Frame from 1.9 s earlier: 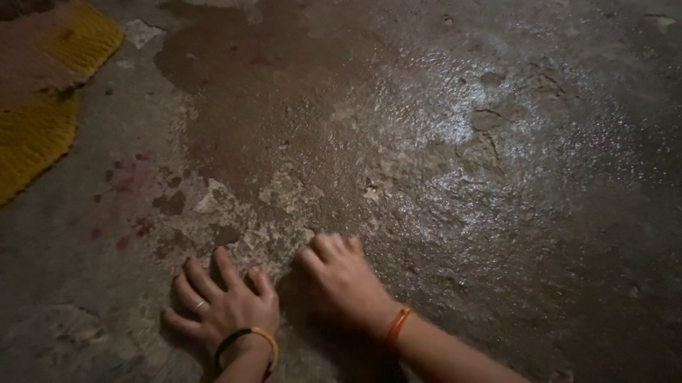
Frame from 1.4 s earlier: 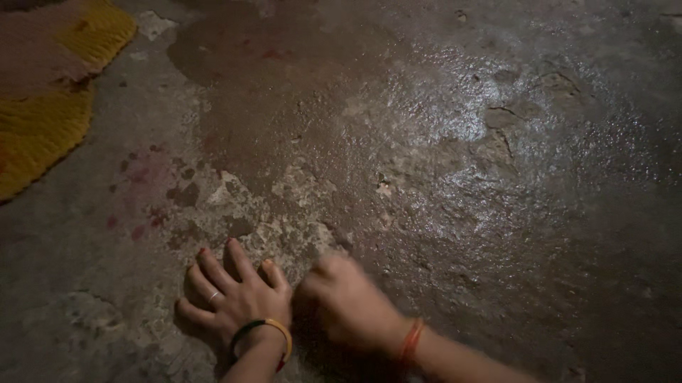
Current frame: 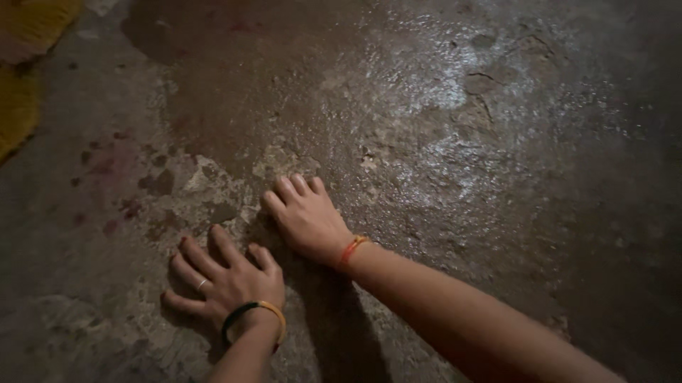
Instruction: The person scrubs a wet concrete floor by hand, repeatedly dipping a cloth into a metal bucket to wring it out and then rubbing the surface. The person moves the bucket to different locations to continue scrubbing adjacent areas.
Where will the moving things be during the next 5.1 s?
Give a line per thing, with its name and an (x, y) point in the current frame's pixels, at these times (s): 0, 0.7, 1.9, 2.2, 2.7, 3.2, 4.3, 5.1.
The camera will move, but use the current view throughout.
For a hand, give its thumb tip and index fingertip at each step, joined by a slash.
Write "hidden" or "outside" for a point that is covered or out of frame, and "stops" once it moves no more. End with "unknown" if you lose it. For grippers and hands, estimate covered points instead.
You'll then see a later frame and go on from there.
small brown wet cloth: hidden (297, 221) outside outside outside outside outside outside
left hand: (252, 247)/(211, 227) (316, 254)/(288, 208) outside outside outside outside outside outside
right hand: (275, 218)/(272, 200) (304, 233)/(293, 194) outside outside outside outside outside outside

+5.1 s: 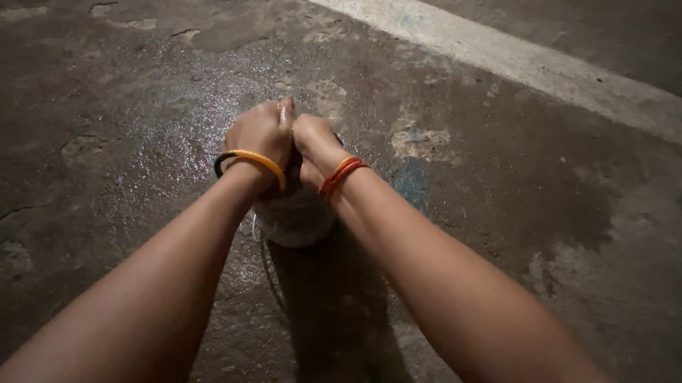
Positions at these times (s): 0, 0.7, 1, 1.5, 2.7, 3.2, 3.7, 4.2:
small brown wet cloth: (292, 162) (156, 161) (170, 255) (238, 195) outside outside outside outside
left hand: (289, 101)/(282, 122) (126, 134)/(123, 161) (146, 265)/(152, 259) (42, 325)/(45, 315) outside outside outside outside
right hand: (285, 111)/(271, 120) (132, 125)/(185, 119) (165, 219)/(178, 217) (219, 214)/(235, 186) outside outside outside outside

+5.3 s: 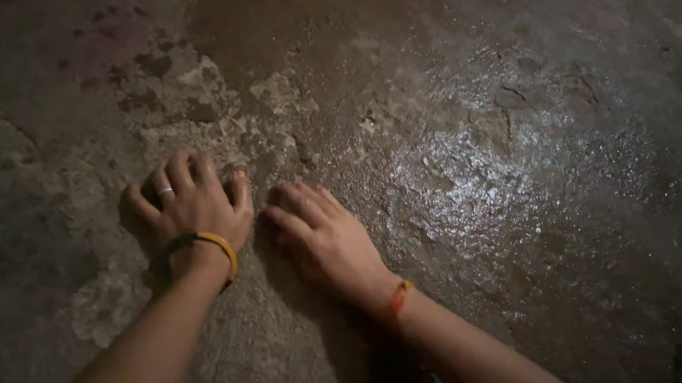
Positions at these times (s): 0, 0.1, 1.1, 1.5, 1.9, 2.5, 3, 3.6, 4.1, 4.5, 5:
small brown wet cloth: (279, 213) (276, 175) (300, 141) hidden hidden hidden hidden (393, 287) (451, 297) (577, 290) (558, 294)
left hand: (238, 177)/(201, 157) (236, 176)/(202, 157) (236, 173)/(205, 155) (240, 168)/(209, 145) (246, 167)/(219, 149) (245, 169)/(218, 147) (243, 165)/(216, 148) (290, 201)/(272, 157) (412, 267)/(396, 223) (415, 267)/(403, 223) (411, 262)/(397, 222)
right hand: (285, 238)/(269, 204) (285, 200)/(268, 166) (293, 144)/(299, 130) (329, 288)/(327, 265) (325, 260)/(317, 237) (328, 346)/(325, 326) (283, 204)/(285, 188) (399, 289)/(401, 278) (451, 313)/(461, 293) (585, 285)/(609, 269) (491, 317)/(498, 303)

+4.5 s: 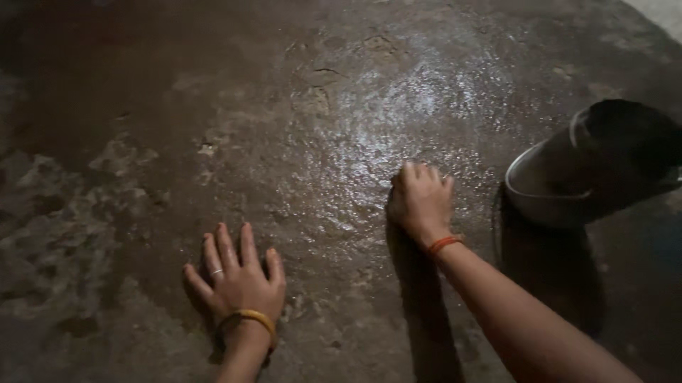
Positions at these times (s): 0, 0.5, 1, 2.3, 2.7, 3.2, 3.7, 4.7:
small brown wet cloth: (399, 194) (386, 205) (373, 217) hidden hidden hidden (138, 298) (108, 263)
left hand: (269, 254)/(242, 227) (268, 252)/(241, 228) (270, 250)/(244, 226) (90, 299)/(73, 286) (91, 305)/(75, 289) (92, 312)/(72, 296) (85, 314)/(63, 299) (93, 321)/(67, 302)
right hand: (401, 186)/(407, 165) (335, 255)/(333, 242) (376, 225)/(374, 209) (151, 302)/(143, 290) (144, 310)/(133, 298) (151, 263)/(131, 250) (132, 304)/(136, 283) (104, 267)/(107, 257)

